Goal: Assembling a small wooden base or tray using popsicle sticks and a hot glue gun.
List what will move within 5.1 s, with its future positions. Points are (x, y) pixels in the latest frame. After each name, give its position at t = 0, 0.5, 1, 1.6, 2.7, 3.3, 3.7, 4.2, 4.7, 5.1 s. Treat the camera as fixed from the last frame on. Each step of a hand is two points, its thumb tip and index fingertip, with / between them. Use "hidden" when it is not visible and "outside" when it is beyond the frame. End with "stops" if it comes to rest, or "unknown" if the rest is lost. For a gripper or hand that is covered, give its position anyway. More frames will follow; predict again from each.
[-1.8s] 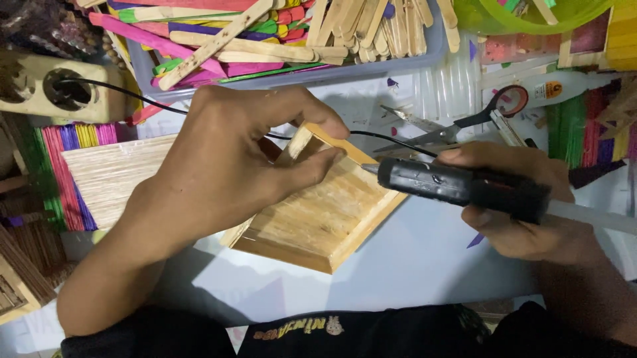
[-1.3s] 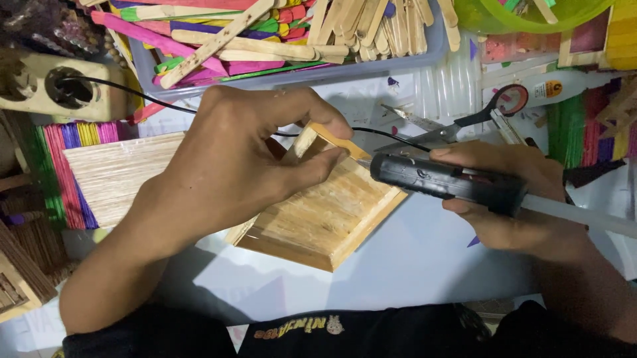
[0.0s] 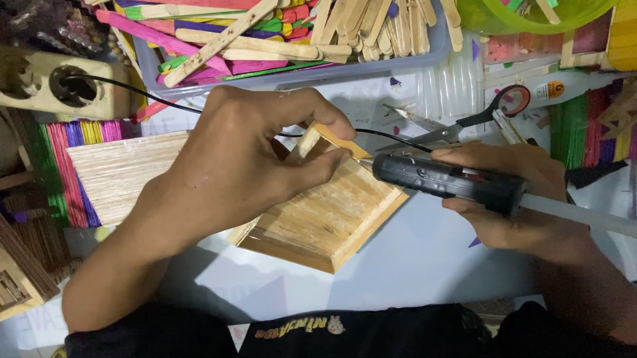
wooden popsicle-stick tray: (317, 201) (314, 200) (313, 199) (309, 197) (297, 192) (289, 189) (284, 186) (278, 184) (274, 181) (282, 183)
black hot glue gun: (448, 182) (450, 183) (452, 184) (453, 184) (454, 184) (456, 184) (458, 184) (459, 183) (460, 183) (465, 182)
left hand: (346, 154)/(342, 144) (343, 152)/(339, 141) (336, 151)/(336, 140) (332, 148)/(329, 137) (313, 133)/(314, 123) (302, 127)/(303, 116) (294, 125)/(297, 113) (282, 124)/(288, 110) (275, 121)/(278, 105) (283, 123)/(289, 110)
right hand: (447, 203)/(449, 152) (449, 206)/(448, 153) (449, 204)/(450, 154) (450, 203)/(450, 155) (451, 205)/(454, 154) (453, 204)/(454, 153) (455, 204)/(454, 153) (455, 205)/(456, 156) (457, 206)/(456, 154) (462, 209)/(455, 154)

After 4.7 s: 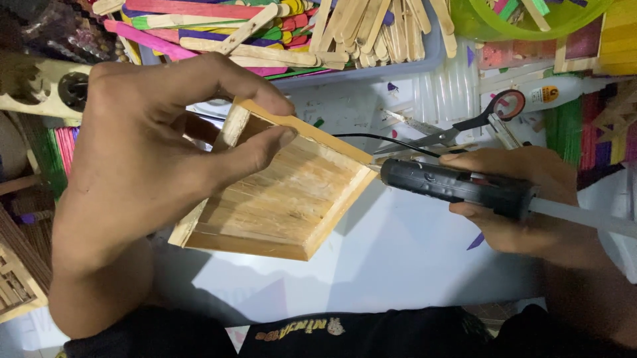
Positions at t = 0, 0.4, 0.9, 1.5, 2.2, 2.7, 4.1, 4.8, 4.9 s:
wooden popsicle-stick tray: (273, 184) (280, 186) (303, 200) (310, 210) (309, 209) (308, 210) (303, 208) stops
black hot glue gun: (456, 186) (461, 185) (440, 193) (432, 193) (436, 193) (434, 193) (440, 198) stops
left hand: (274, 126)/(276, 111) (281, 128)/(287, 115) (327, 154)/(328, 142) (342, 169)/(342, 159) (338, 165)/(338, 158) (338, 167)/(338, 158) (334, 162)/(331, 153) (329, 159)/(326, 152) (329, 159)/(325, 152)
right hand: (453, 208)/(452, 158) (458, 211)/(451, 158) (435, 209)/(434, 164) (428, 200)/(427, 164) (432, 205)/(428, 165) (432, 202)/(428, 165) (439, 208)/(433, 166) (442, 215)/(435, 168) (444, 213)/(435, 168)

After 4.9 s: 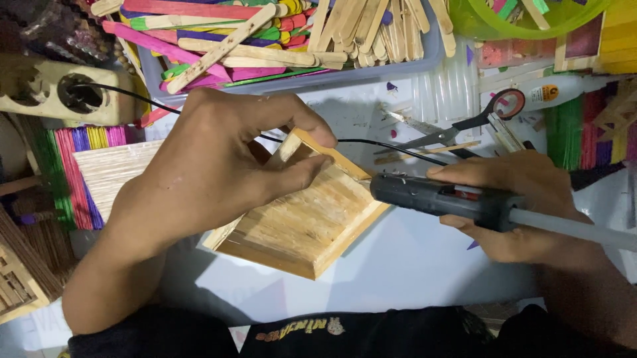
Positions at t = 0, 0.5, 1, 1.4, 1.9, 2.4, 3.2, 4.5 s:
wooden popsicle-stick tray: (297, 207) (294, 205) (291, 203) (287, 200) (283, 198) (280, 198) (285, 204) (281, 218)
left hand: (326, 159)/(323, 151) (325, 157)/(321, 148) (322, 157)/(317, 146) (313, 150)/(311, 143) (308, 141)/(307, 133) (304, 141)/(304, 128) (315, 155)/(314, 145) (316, 175)/(318, 157)
right hand: (443, 212)/(434, 168) (441, 211)/(436, 168) (443, 210)/(437, 169) (444, 211)/(438, 169) (445, 207)/(441, 166) (448, 209)/(442, 167) (447, 214)/(437, 172) (460, 222)/(432, 182)

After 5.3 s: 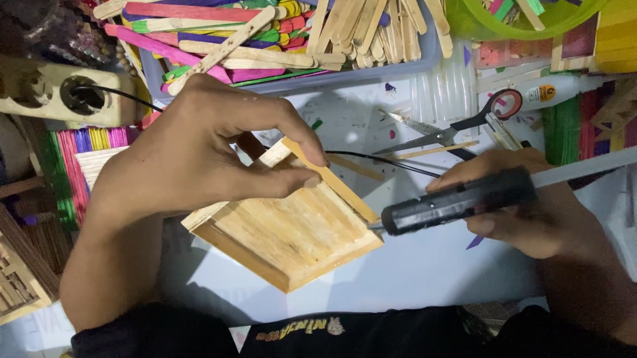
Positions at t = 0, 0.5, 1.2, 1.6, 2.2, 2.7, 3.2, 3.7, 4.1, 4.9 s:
wooden popsicle-stick tray: (284, 219) (274, 191) (278, 173) (342, 207) (342, 206) (341, 204) (343, 202) stops
black hot glue gun: (458, 202) (467, 217) (397, 260) stops
left hand: (317, 176)/(319, 167) (299, 142)/(293, 130) (286, 114)/(264, 98) (352, 173)/(348, 154) (353, 162)/(349, 146) (354, 162)/(352, 145) (354, 160)/(351, 143) (352, 150)/(352, 134) stops
right hand: (466, 224)/(437, 190) (473, 236)/(445, 202) (414, 239)/(414, 227) (449, 185)/(445, 177) (435, 184)/(439, 181) (431, 186)/(436, 182) (429, 186)/(438, 181) (432, 180)/(441, 176) (438, 180)/(443, 177) (441, 181)/(437, 177)

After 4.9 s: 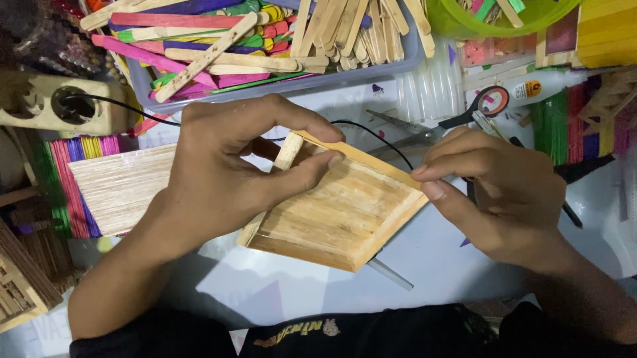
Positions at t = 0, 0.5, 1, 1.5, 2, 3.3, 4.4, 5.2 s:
wooden popsicle-stick tray: (330, 204) (330, 204) (329, 204) (331, 202) (331, 201) (357, 186) (359, 186) (362, 182)
left hand: (332, 151)/(332, 138) (332, 152)/(330, 137) (332, 152)/(331, 135) (332, 146)/(328, 129) (334, 148)/(328, 130) (338, 134)/(337, 116) (328, 125)/(336, 117) (325, 122)/(332, 111)
right hand: (423, 180)/(419, 176) (422, 177)/(420, 176) (418, 179)/(417, 173) (425, 175)/(420, 169) (433, 174)/(418, 167) (433, 161)/(436, 140) (431, 157)/(432, 140) (438, 155)/(437, 134)

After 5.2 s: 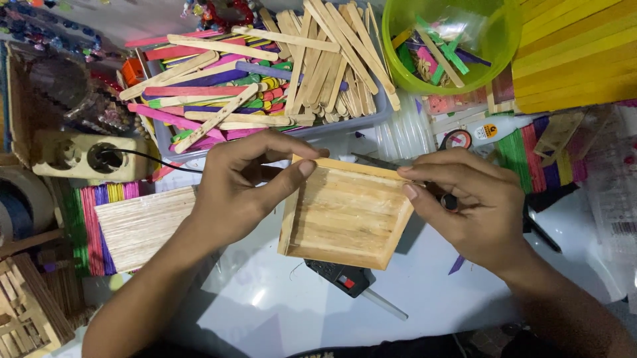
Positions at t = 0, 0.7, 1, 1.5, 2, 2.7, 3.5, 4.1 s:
wooden popsicle-stick tray: (344, 213) (354, 225) (360, 233) (352, 204) (345, 204) (346, 208) (347, 207) (351, 206)
left hand: (310, 165)/(316, 156) (320, 263)/(317, 252) (316, 285)/(314, 289) (317, 229)/(317, 218) (315, 177)/(316, 168) (316, 171)/(316, 160) (318, 170)/(319, 158) (307, 160)/(314, 153)
right hand: (408, 188)/(405, 171) (423, 255)/(425, 246) (419, 282)/(426, 278) (414, 222)/(421, 217) (405, 184)/(411, 176) (406, 180)/(406, 169) (408, 179)/(405, 165) (410, 174)/(409, 158)

